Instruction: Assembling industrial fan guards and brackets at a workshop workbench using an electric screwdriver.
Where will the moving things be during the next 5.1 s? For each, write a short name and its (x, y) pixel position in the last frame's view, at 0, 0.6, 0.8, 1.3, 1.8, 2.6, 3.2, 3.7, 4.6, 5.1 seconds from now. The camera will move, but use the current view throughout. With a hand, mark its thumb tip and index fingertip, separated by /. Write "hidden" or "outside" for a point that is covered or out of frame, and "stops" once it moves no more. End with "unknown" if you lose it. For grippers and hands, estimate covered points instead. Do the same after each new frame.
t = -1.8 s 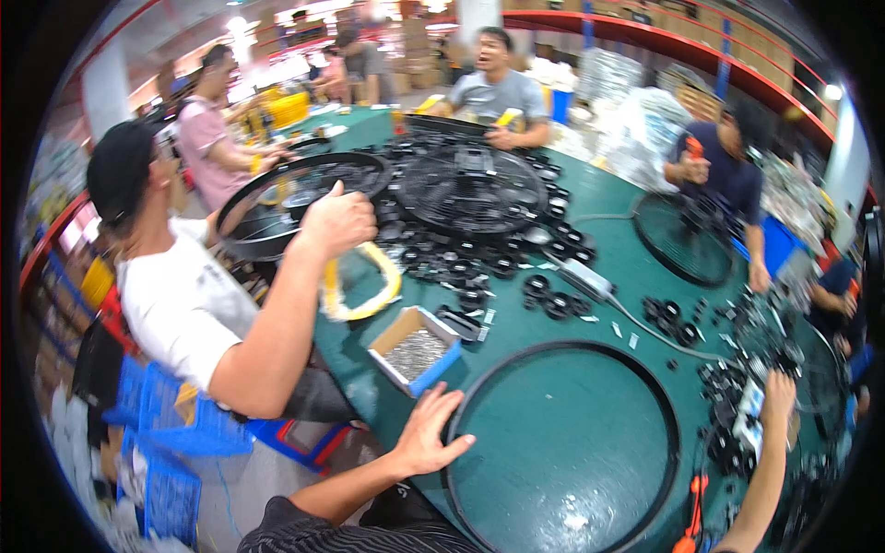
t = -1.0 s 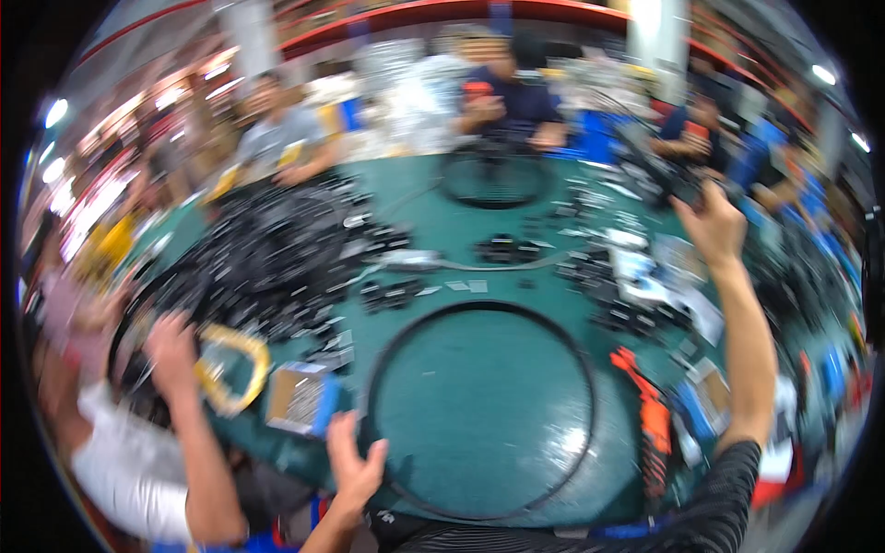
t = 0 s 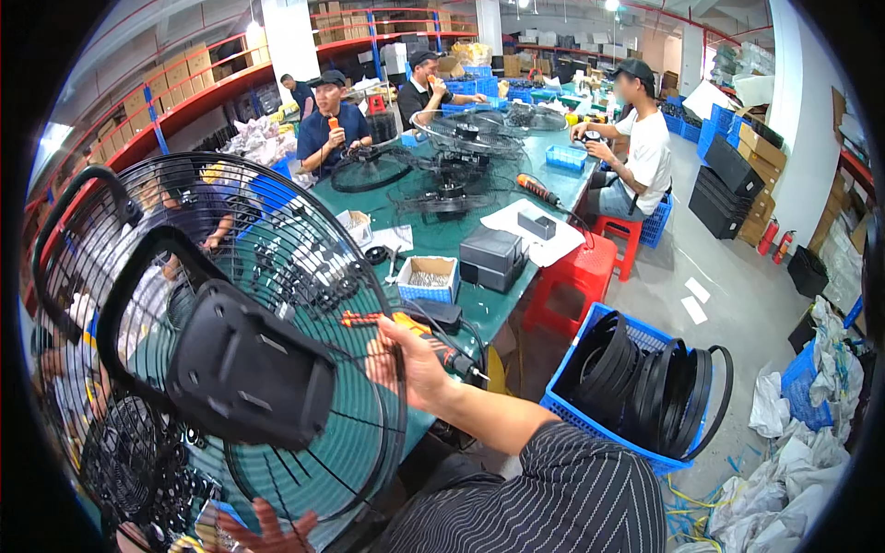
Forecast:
black wire fan guard with motor housing: (221, 353) (304, 433) (307, 445) (313, 429) (319, 429) (318, 436) (321, 426) (307, 445) (309, 430) (312, 428)
left hand: (226, 550)/(159, 486) (278, 529)/(239, 472) (277, 522)/(253, 476) (284, 531)/(268, 525) (296, 527)/(273, 519) (299, 528)/(277, 522) (284, 505)/(256, 508) (244, 503)/(229, 485) unknown
right hand: (383, 318)/(383, 347) (364, 435)/(279, 394) (337, 423)/(265, 398) (309, 415)/(253, 400) (312, 395)/(257, 414) (314, 401)/(257, 415) (359, 320)/(357, 319) (370, 398)/(370, 372) (403, 467)/(385, 418) (399, 462)/(390, 422)

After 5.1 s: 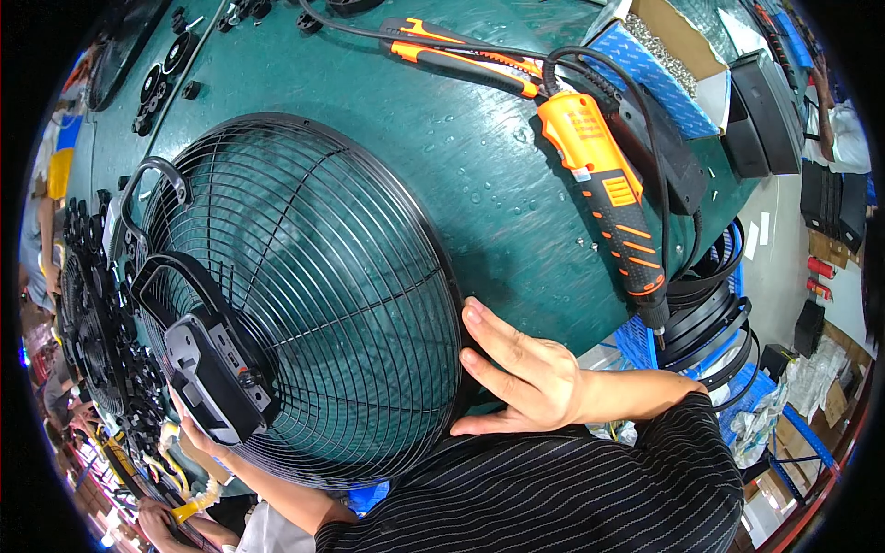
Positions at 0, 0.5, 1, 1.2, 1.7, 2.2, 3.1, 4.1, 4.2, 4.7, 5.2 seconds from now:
black plastic ring: (307, 299) (309, 298) (291, 312) (291, 312) (291, 312) (291, 312) (291, 312) (291, 312) (291, 312) (291, 312) (308, 307)
orange and black electric screwdriver: (606, 194) (606, 194) (609, 146) (601, 135) (623, 199) (645, 318) (482, 550) (508, 534) (513, 526) outside (711, 535)
small silver screw: hidden hidden hidden hidden hidden hidden hidden (415, 478) (417, 475) (406, 492) (395, 386)
right hand: (467, 420)/(472, 350) (472, 421)/(477, 348) (610, 216)/(638, 165) (611, 191)/(638, 151) (682, 206)/(712, 153) (666, 333)/(734, 274) outside outside outside unknown

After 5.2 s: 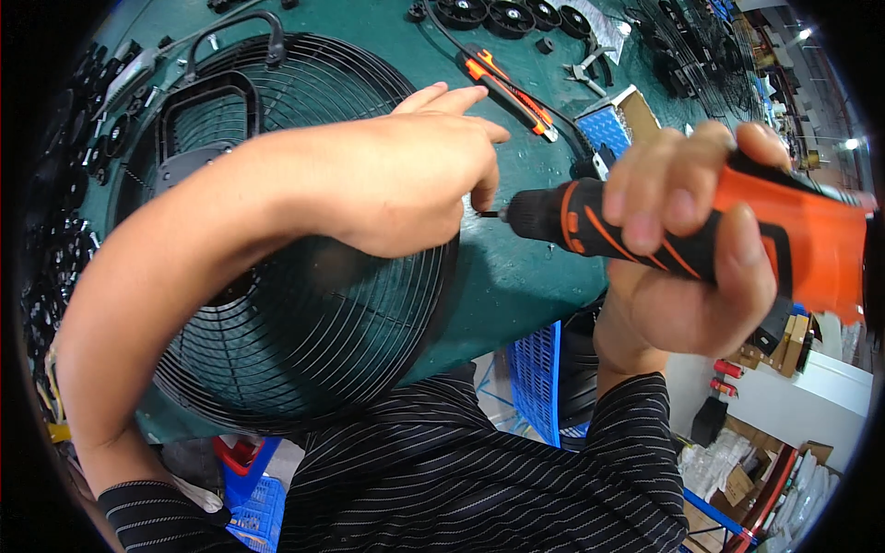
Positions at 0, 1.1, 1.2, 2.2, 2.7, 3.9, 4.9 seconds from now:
black plastic ring: (288, 232) (306, 247) (305, 247) (304, 241) (296, 230) stops
black wire fan guard with motor housing: (277, 232) (294, 252) (293, 252) (301, 242) (290, 224) stops
orange and black electric screwdriver: (698, 228) (608, 183) (602, 179) (607, 204) (647, 274) (651, 309) (554, 455)
small silver screw: hidden hidden hidden hidden hidden (158, 400) (390, 429)
left hand: (432, 189)/(471, 187) (427, 210)/(464, 209) (420, 209)/(458, 210) (444, 202)/(476, 196) (78, 360)/(65, 343) (160, 400)/(154, 397) (382, 432)/(378, 424)
right hand: (766, 247)/(751, 99) (685, 141)/(592, 18) (680, 141)/(587, 19) (559, 281)/(529, 107) (626, 258)/(649, 197) (684, 297)/(698, 236) (647, 510)/(687, 441)

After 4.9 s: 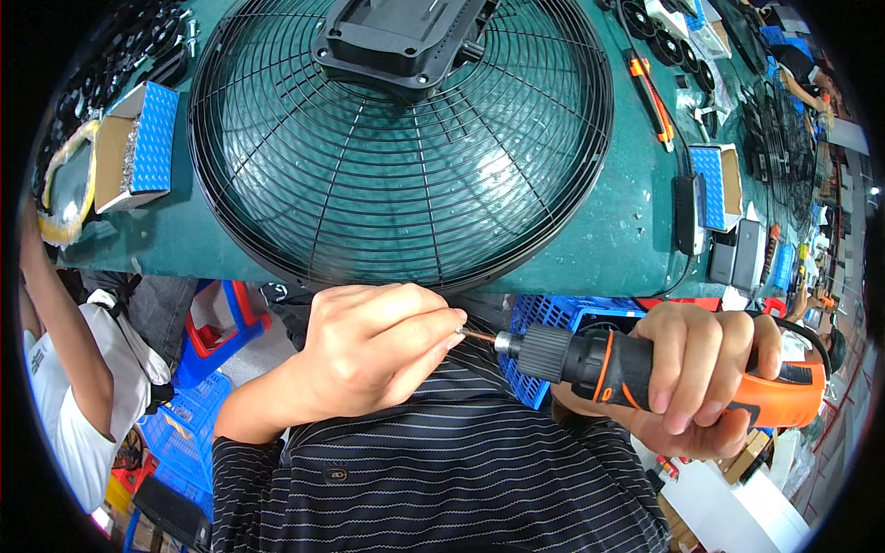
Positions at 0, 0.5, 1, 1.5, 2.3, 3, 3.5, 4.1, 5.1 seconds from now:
black plastic ring: (401, 118) (401, 118) (400, 129) (400, 137) (399, 142) (393, 125) (452, 89) (426, 77) (426, 77)
black wire fan guard with motor housing: (401, 108) (401, 108) (398, 118) (401, 126) (404, 130) (397, 113) (453, 81) (430, 68) (430, 68)
orange and black electric screwdriver: (666, 373) (672, 361) (663, 303) (644, 310) (616, 379) (717, 318) (711, 273) (704, 264) (736, 331)
small silver screw: (460, 330) (491, 287) (478, 272) (452, 276) (454, 273) hidden hidden hidden hidden
left hand: (442, 334)/(456, 317) (475, 295)/(446, 301) (476, 285)/(445, 268) (431, 301)/(426, 220) (439, 303)/(437, 228) (334, 301)/(311, 194) (417, 276)/(395, 190) (162, 163)/(158, 159) (302, 247)/(305, 231)
right hand: (745, 426)/(780, 357) (696, 435)/(761, 367) (669, 383)/(712, 264) (647, 383)/(693, 257) (557, 437)/(613, 415) (736, 377)/(775, 314) (685, 239)/(716, 226) (691, 228)/(717, 217) (789, 356)/(796, 306)

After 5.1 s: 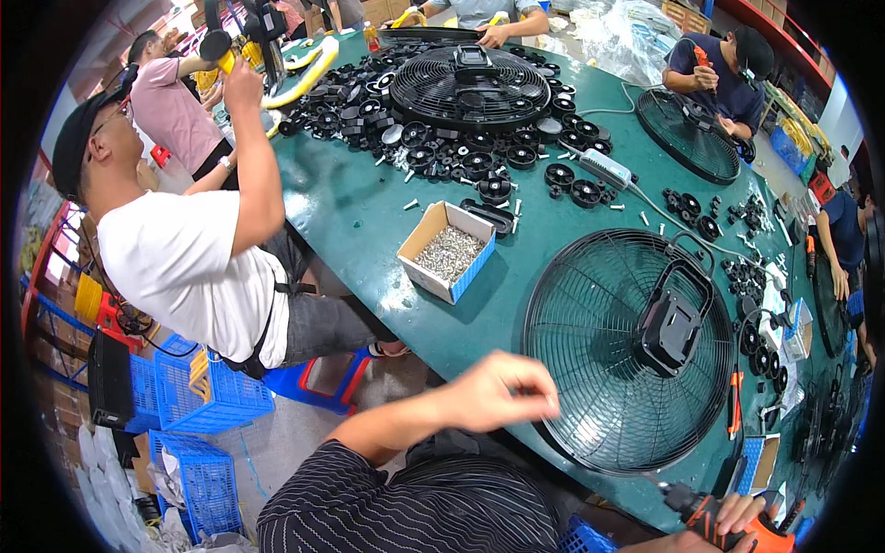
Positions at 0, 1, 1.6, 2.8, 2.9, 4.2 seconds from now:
black plastic ring: (628, 351) (628, 351) (628, 351) (594, 373) (595, 374) (622, 351)
black wire fan guard with motor housing: (633, 348) (633, 348) (633, 348) (602, 371) (605, 371) (626, 347)
orange and black electric screwdriver: (726, 525) (669, 523) (660, 514) (614, 475) (618, 468) (741, 396)
small silver screw: hidden (554, 490) (555, 488) (569, 428) (567, 427) hidden
left hand: (551, 410)/(553, 403) (546, 497)/(541, 483) (542, 495)/(550, 484) (542, 445)/(576, 384) (533, 448)/(576, 387) (540, 431)/(512, 369)
right hand: (757, 536)/(767, 509) (678, 546)/(712, 511) (667, 542)/(698, 510) (576, 511)/(610, 475) (586, 501)/(610, 475) (751, 370)/(738, 369)

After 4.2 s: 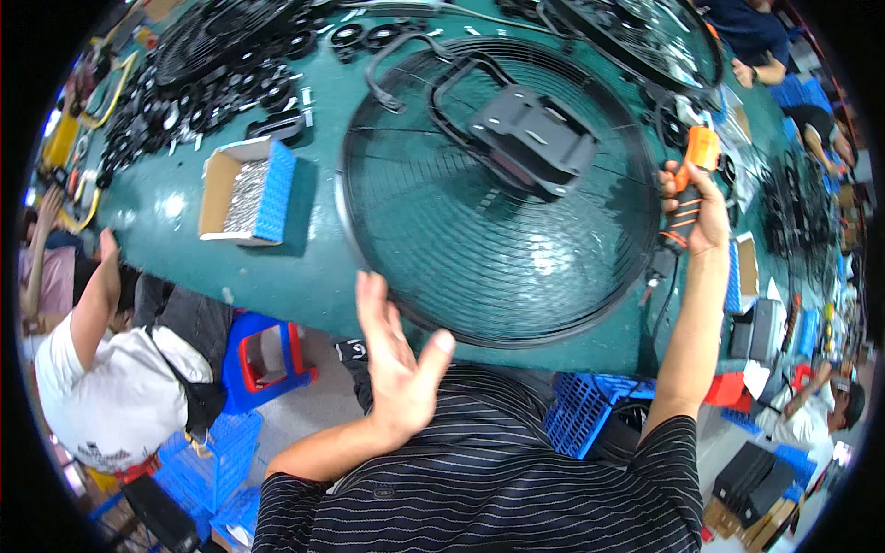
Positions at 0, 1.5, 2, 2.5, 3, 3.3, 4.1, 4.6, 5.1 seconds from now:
black plastic ring: (499, 192) (513, 216) (513, 216) (513, 216) (513, 216) (492, 234) (495, 218) (523, 202) (523, 202)
black wire fan guard with motor housing: (503, 185) (515, 205) (515, 205) (515, 205) (515, 205) (500, 225) (504, 210) (530, 196) (530, 196)
orange and black electric screwdriver: (687, 196) (684, 406) (673, 408) (664, 411) (652, 364) (632, 375) (675, 362) (748, 367) (729, 326)
small silver screw: hidden (533, 382) (528, 389) (550, 342) (543, 323) (531, 325) hidden hidden hidden
left hand: (443, 336)/(372, 279) (509, 385)/(526, 377) (517, 394)/(538, 378) (534, 351)/(534, 303) (508, 349)/(506, 277) (475, 346)/(468, 273) (431, 334)/(451, 260) (532, 370)/(549, 318) (268, 185)/(263, 181)
right hand: (689, 164)/(671, 165) (764, 437)/(776, 369) (747, 438)/(760, 372) (663, 472)/(715, 413) (652, 419)/(689, 341) (623, 426)/(672, 363) (695, 435)/(717, 371) (760, 354)/(775, 330) (726, 301)/(742, 286)

